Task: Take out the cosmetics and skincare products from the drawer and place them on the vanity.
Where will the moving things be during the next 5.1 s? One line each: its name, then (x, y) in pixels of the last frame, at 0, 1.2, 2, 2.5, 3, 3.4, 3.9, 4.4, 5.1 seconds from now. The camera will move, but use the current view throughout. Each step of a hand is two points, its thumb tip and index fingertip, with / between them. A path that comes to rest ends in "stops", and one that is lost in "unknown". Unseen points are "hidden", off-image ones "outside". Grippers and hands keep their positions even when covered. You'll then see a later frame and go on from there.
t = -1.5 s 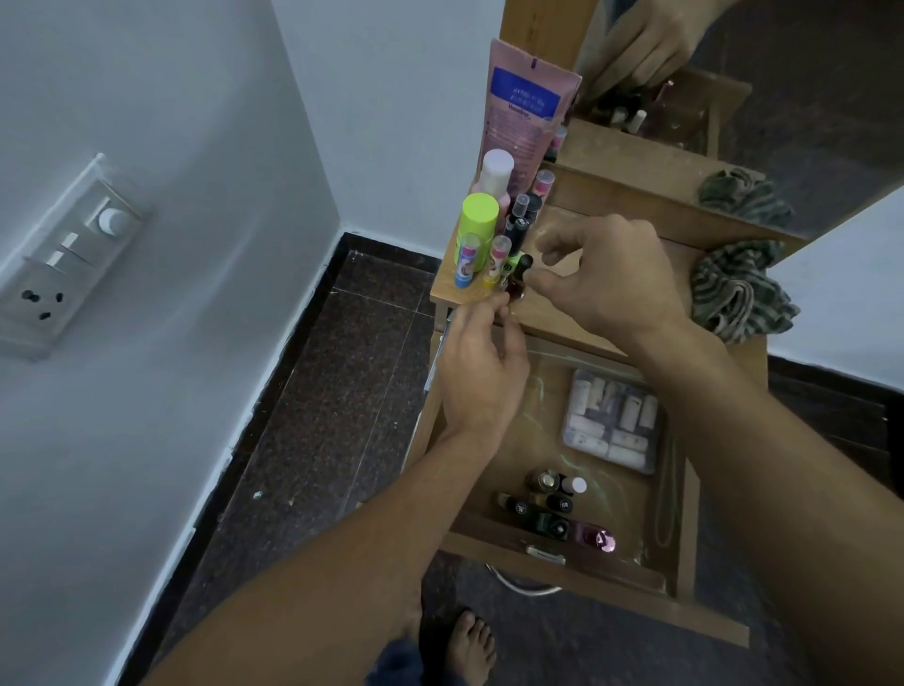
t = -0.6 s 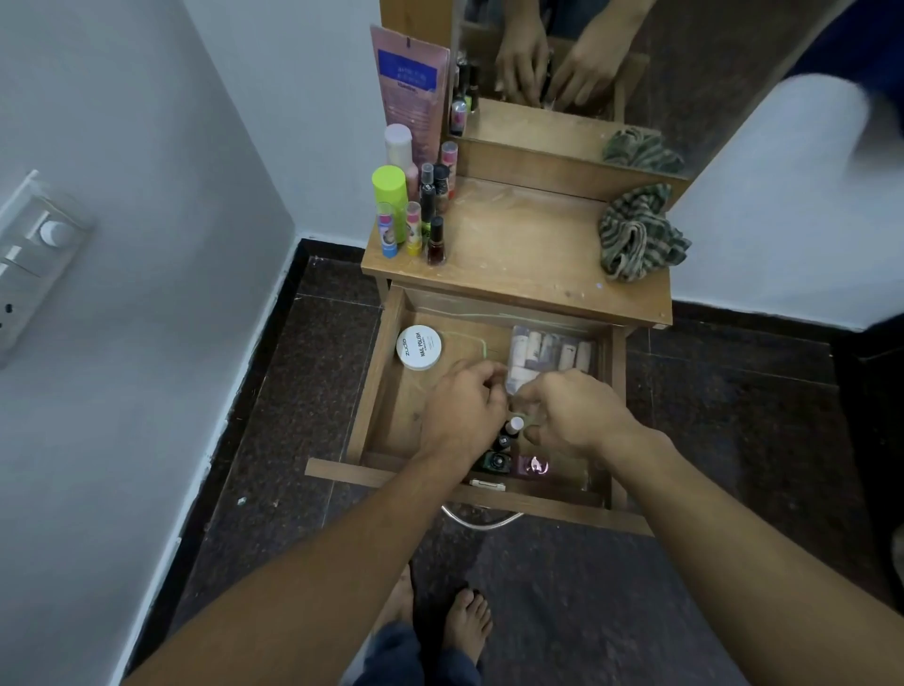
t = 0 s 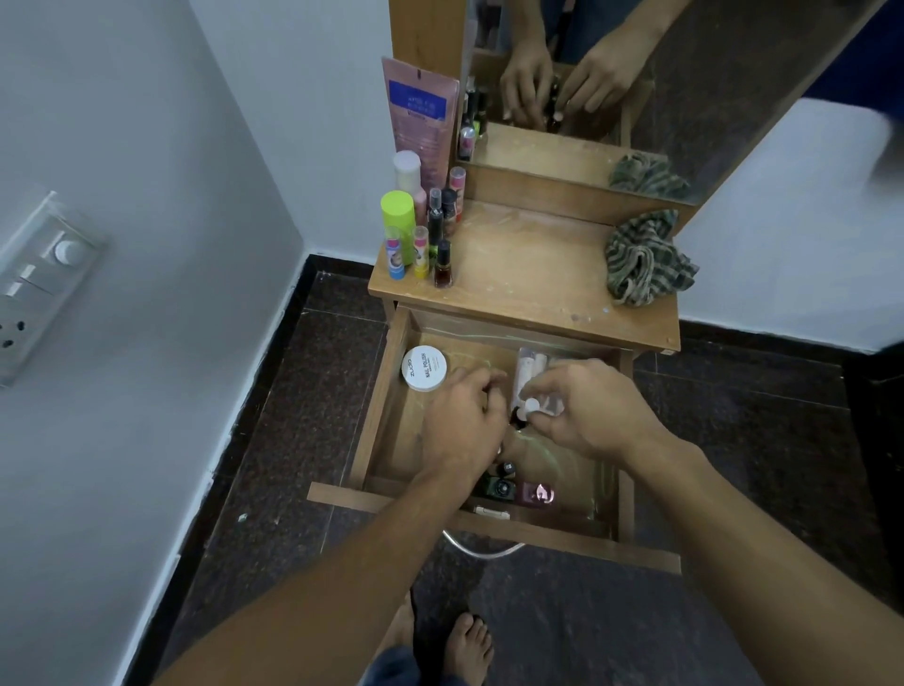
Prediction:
dark nail polish with white cap: (525, 412) (475, 184) stops
nail polish with gold cap: (491, 447) (491, 447) (491, 447) (491, 447) (491, 447) (491, 447) (497, 263) (476, 197) (471, 198)
left hand: (495, 385)/(506, 372) (491, 308)/(498, 290) (488, 310)/(496, 292) (472, 373)/(478, 373) (470, 427)/(479, 420) (475, 420)/(486, 413) (484, 326)/(493, 316) (483, 316)/(491, 303) (480, 318)/(489, 309)
right hand: (526, 408)/(520, 397) (483, 169)/(479, 161) (495, 171)/(492, 149) (504, 373)/(489, 366) (516, 444)/(473, 435) (496, 449)/(478, 431) (494, 266)/(496, 268) (470, 193)/(479, 187) (478, 202)/(491, 196)

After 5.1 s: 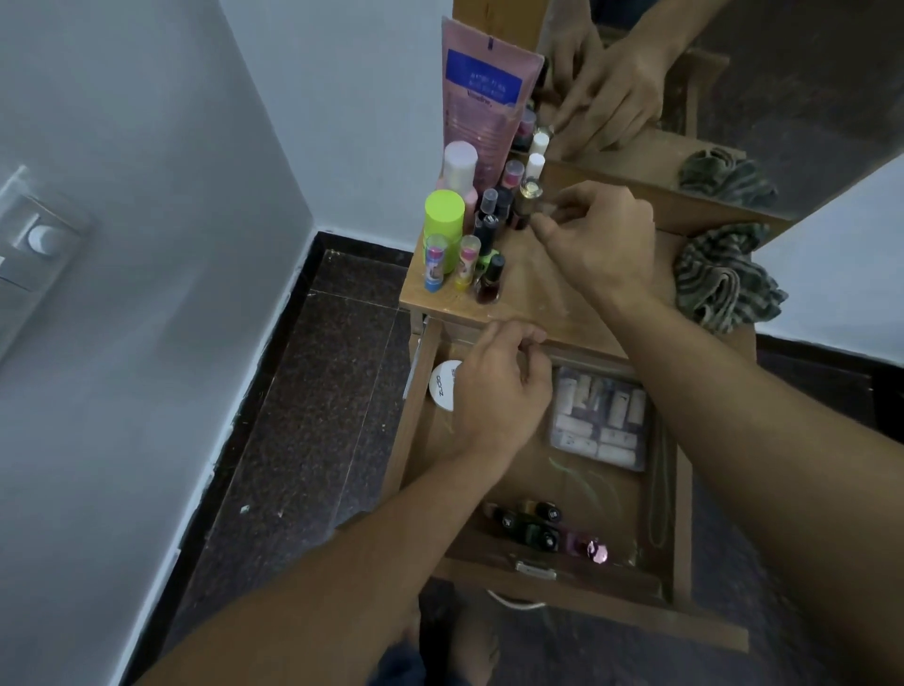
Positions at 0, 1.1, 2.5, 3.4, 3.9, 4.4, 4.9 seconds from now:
yellow nail polish with black cap: (541, 511) (547, 513) (524, 218) stops
clear nail polish with black cap: (500, 516) (500, 516) (500, 516) (500, 516) (502, 518) (512, 473) (545, 276)
left hand: (531, 346)/(542, 336) (539, 437)/(541, 440) (522, 349)/(530, 341) (498, 393)/(507, 390) (486, 435)/(494, 422) (489, 416)/(499, 403) (522, 347)/(526, 321)
right hand: (538, 208)/(550, 199) (563, 529)/(534, 503) (527, 200)/(533, 201) (544, 378)/(540, 367) (524, 534)/(495, 514) (517, 489)/(507, 472) (556, 267)/(553, 262)

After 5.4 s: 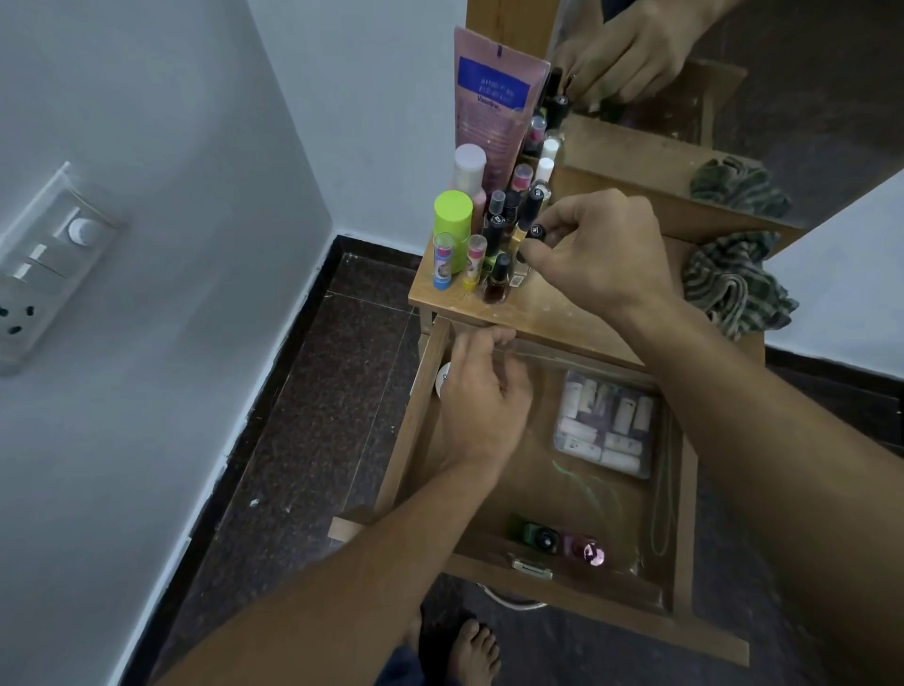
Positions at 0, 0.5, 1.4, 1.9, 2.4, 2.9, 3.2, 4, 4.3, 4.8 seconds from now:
green glass bottle with black cap: (538, 536) (538, 536) (535, 533) (541, 484) (536, 326) (521, 303) (522, 293) stops
pink perfume bottle: (583, 550) (583, 550) (583, 550) (583, 550) (583, 550) (583, 550) (583, 550) (583, 550) (582, 552) (595, 514)
left hand: (506, 356)/(512, 331) (499, 363)/(506, 341) (514, 442)/(519, 429) (499, 416)/(508, 407) (514, 360)/(515, 342) (535, 331)/(504, 308) (525, 320)/(504, 307) (508, 392)/(511, 379) (547, 420)/(543, 404) (533, 421)/(533, 408)
right hand: (529, 238)/(531, 240) (531, 244)/(548, 232) (550, 554)/(530, 524) (538, 494)/(539, 464) (544, 317)/(551, 295) (528, 297)/(520, 269) (531, 283)/(520, 258) (616, 548)/(582, 514) (610, 579)/(559, 542) (605, 526)/(600, 515)

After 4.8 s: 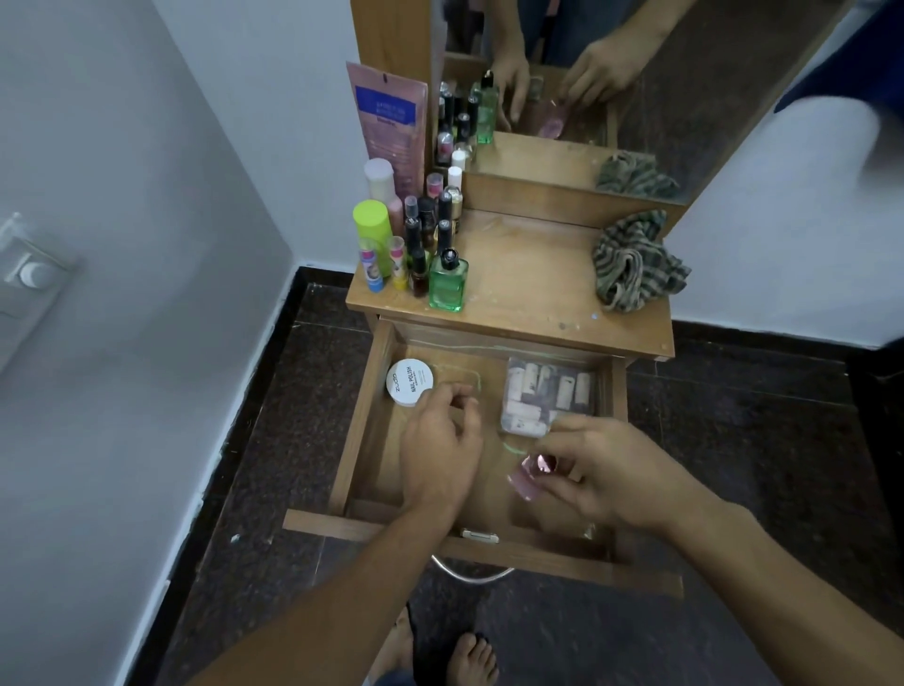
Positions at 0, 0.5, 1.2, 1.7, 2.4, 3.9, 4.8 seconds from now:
pink perfume bottle: (530, 475) (520, 252) (468, 234) stops
clear plastic box of tubes: (547, 397) (547, 397) (547, 397) (547, 397) (547, 397) (527, 399) (558, 298)
left hand: (470, 400)/(470, 389) (457, 378)/(460, 364) (461, 313)/(450, 309) (461, 315)/(450, 313) (478, 405)/(480, 394) (485, 400)/(486, 390) (531, 314)/(513, 322)
right hand: (532, 480)/(535, 476) (520, 227)/(532, 234) (459, 216)/(473, 222) (450, 220)/(474, 221) (532, 412)/(526, 409) (547, 434)/(569, 438) (575, 325)/(595, 339)

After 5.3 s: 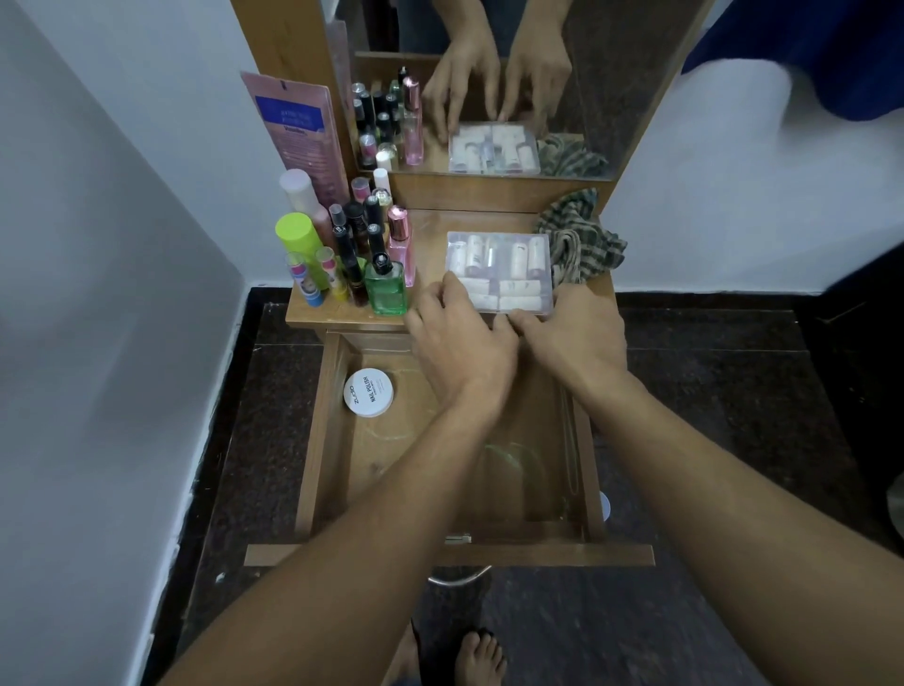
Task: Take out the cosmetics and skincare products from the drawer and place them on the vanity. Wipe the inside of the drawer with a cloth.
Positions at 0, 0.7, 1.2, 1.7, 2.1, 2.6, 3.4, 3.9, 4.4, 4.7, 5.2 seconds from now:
clear plastic box of tubes: (497, 273) (500, 239) stops
round white jar: (369, 392) (369, 392) (369, 392) (369, 392) (365, 389) (438, 350) (451, 296) stops
green checked cloth: (581, 238) (581, 238) (581, 238) (581, 238) (581, 238) (581, 238) (581, 238) (581, 238) (581, 227) (625, 220) (560, 419)
left hand: (497, 313)/(444, 271) (491, 289)/(452, 250) (467, 343)/(455, 300) (356, 424)/(356, 402) (337, 430)/(339, 409) (373, 409)/(382, 389) (427, 359)/(441, 346) (425, 365)/(441, 354) (516, 342)/(527, 332) (549, 306)/(555, 287) (501, 430)/(509, 425)
right hand: (513, 306)/(539, 314) (527, 265)/(550, 279) (521, 300)/(531, 308) (360, 405)/(373, 378) (352, 406)/(364, 374) (415, 375)/(440, 327) (433, 310)/(456, 283) (542, 244)/(549, 200) (577, 266)/(585, 236) (610, 260)/(635, 234) (558, 484)/(591, 461)

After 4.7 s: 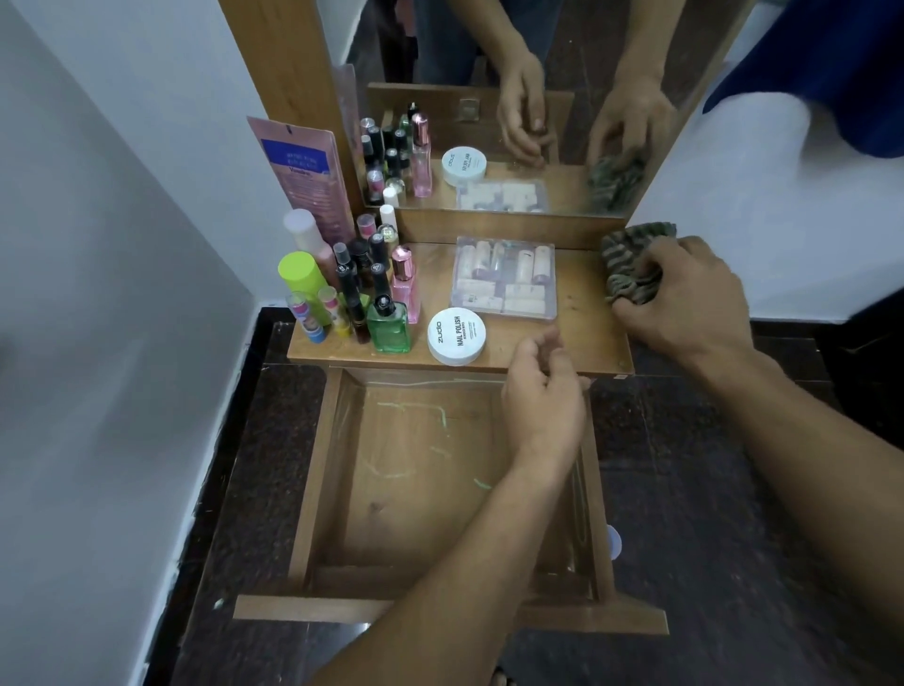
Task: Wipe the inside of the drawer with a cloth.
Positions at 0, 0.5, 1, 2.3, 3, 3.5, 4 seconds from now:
green checked cloth: (636, 262) (565, 473) (507, 394) (564, 432) (530, 467) (501, 497) (530, 416)
left hand: (555, 350)/(562, 330) (503, 480)/(512, 474) (428, 526)/(431, 527) (414, 557)/(394, 591) (411, 559)/(393, 591) (346, 518)/(348, 521) (331, 522)/(332, 540)
right hand: (619, 301)/(646, 276) (562, 543)/(597, 524) (526, 467)/(505, 411) (532, 492)/(552, 469) (521, 546)/(545, 550) (525, 501)/(507, 482) (521, 432)/(541, 419)

